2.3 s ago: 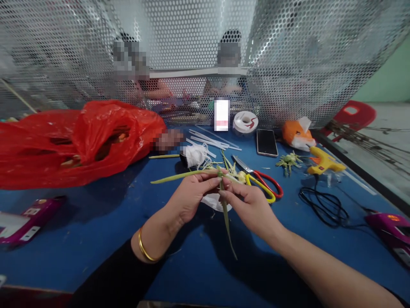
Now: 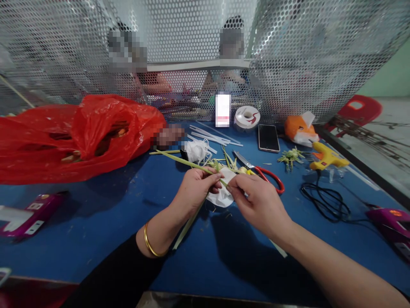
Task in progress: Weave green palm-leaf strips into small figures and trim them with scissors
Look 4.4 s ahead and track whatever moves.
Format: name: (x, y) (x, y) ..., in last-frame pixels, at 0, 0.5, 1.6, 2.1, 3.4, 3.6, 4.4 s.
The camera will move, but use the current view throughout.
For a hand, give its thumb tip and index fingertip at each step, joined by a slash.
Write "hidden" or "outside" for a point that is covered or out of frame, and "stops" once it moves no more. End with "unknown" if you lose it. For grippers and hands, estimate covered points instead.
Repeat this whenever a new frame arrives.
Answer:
green palm-leaf strip weaving: (216, 176) (227, 186) (230, 192) (230, 189) (235, 193) (235, 194) (221, 173)
left hand: (226, 174)/(223, 177) (237, 182)/(239, 192) (240, 201)/(239, 205) (237, 188)/(239, 193) (243, 201)/(243, 206) (246, 200)/(244, 204) (227, 175)/(226, 170)
right hand: (233, 187)/(235, 198) (231, 175)/(232, 179) (230, 177)/(238, 185) (234, 171)/(240, 180) (227, 182)/(232, 186) (225, 181)/(231, 186) (222, 191)/(232, 202)

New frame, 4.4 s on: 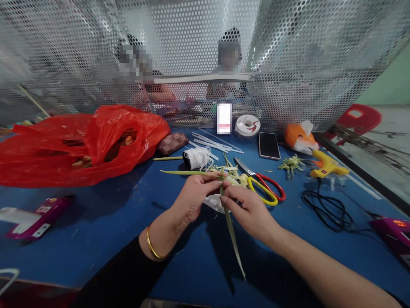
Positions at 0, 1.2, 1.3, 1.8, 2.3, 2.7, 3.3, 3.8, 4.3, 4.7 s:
green palm-leaf strip weaving: (222, 180) (213, 175) (212, 175) (214, 177) (217, 175) (226, 183) (228, 180) (230, 180) (218, 173) (202, 168)
left hand: (228, 182)/(228, 176) (222, 176)/(219, 174) (222, 176)/(219, 175) (223, 177)/(220, 179) (215, 165)/(224, 175) (231, 195)/(234, 186) (222, 182)/(227, 178) (234, 182)/(232, 172) (218, 172)/(221, 167) (205, 163)/(209, 158)
right hand: (224, 197)/(233, 208) (226, 188)/(231, 201) (226, 190)/(229, 203) (224, 201)/(224, 213) (240, 174)/(235, 179) (230, 183)/(224, 182) (235, 177)/(235, 180) (232, 182)/(230, 183) (235, 185)/(231, 189) (232, 184)/(229, 188)

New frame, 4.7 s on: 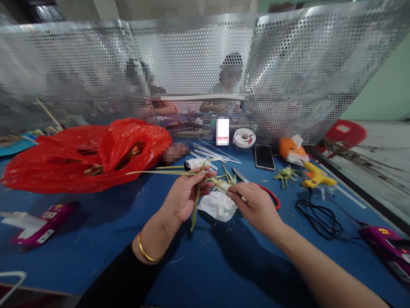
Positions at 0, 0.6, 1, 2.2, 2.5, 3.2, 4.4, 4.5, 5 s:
green palm-leaf strip weaving: (204, 176) (205, 179) (228, 202) (217, 205) (207, 193) (206, 191) (220, 196) (221, 196) (212, 189)
left hand: (206, 172)/(210, 168) (208, 179)/(209, 172) (234, 201)/(239, 205) (231, 202)/(231, 201) (216, 185)/(221, 186) (211, 181)/(217, 181) (223, 187)/(230, 189) (224, 187)/(230, 189) (213, 182)/(220, 183)
right hand: (230, 192)/(228, 196) (234, 204)/(234, 211) (233, 185)/(231, 192) (225, 226)/(217, 226) (218, 225)/(213, 228) (219, 220)/(213, 221) (232, 186)/(234, 190) (232, 187)/(233, 191) (232, 196)/(232, 193)

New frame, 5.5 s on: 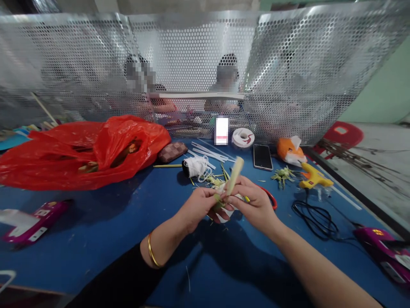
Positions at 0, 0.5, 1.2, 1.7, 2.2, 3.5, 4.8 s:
left hand: (231, 196)/(231, 206) (233, 206)/(237, 210) (224, 196)/(228, 200) (227, 195)/(229, 199) (229, 198)/(228, 202) (226, 194)/(229, 195) (221, 200)/(229, 201)
right hand: (226, 197)/(224, 203) (225, 193)/(231, 198) (236, 196)/(230, 193) (232, 190)/(224, 191) (225, 198)/(222, 201) (231, 189)/(228, 191) (237, 191)/(244, 199)

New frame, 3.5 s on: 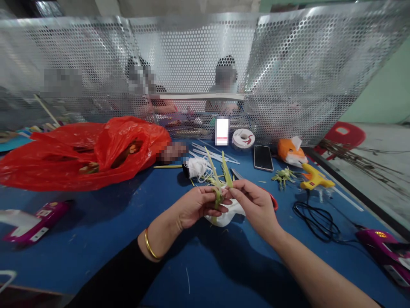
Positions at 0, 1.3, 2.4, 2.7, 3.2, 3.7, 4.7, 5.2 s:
green palm-leaf strip weaving: (220, 195) (220, 197) (216, 177) (218, 179) (220, 182) (219, 180) (219, 181) (217, 176)
left hand: (225, 195)/(229, 196) (221, 201)/(229, 202) (215, 181)/(223, 181) (218, 182)/(226, 182) (220, 185)/(228, 186) (221, 183)/(230, 182) (220, 174)/(229, 183) (217, 168)/(227, 175)
right hand: (230, 190)/(228, 192) (236, 192)/(243, 200) (230, 170)/(238, 177) (231, 171)/(239, 176) (231, 173)/(240, 178) (229, 172)/(240, 177) (223, 177)/(226, 178) (228, 167)/(226, 171)

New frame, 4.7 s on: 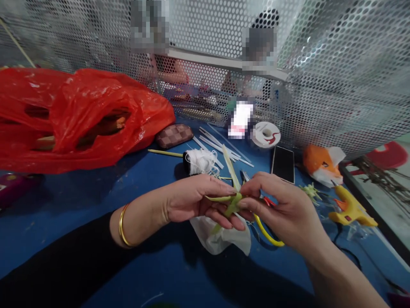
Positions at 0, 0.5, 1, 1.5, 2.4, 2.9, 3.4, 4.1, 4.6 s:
green palm-leaf strip weaving: (233, 203) (233, 195) (234, 198) (235, 196) (231, 186) (234, 189) (232, 190) (236, 203) (235, 203)
left hand: (237, 191)/(249, 211) (234, 183)/(249, 198) (239, 190)/(246, 202) (237, 194)/(246, 198) (228, 169)/(246, 184) (234, 174)/(249, 196) (231, 172)/(246, 192) (240, 184)/(253, 209) (240, 185)/(254, 211)
right hand: (240, 197)/(245, 201) (253, 186)/(248, 191) (238, 193)/(244, 194) (238, 188)/(235, 191) (252, 187)/(254, 188) (246, 188)/(251, 196) (249, 187)/(250, 187) (241, 180)/(237, 189) (247, 174)/(257, 193)

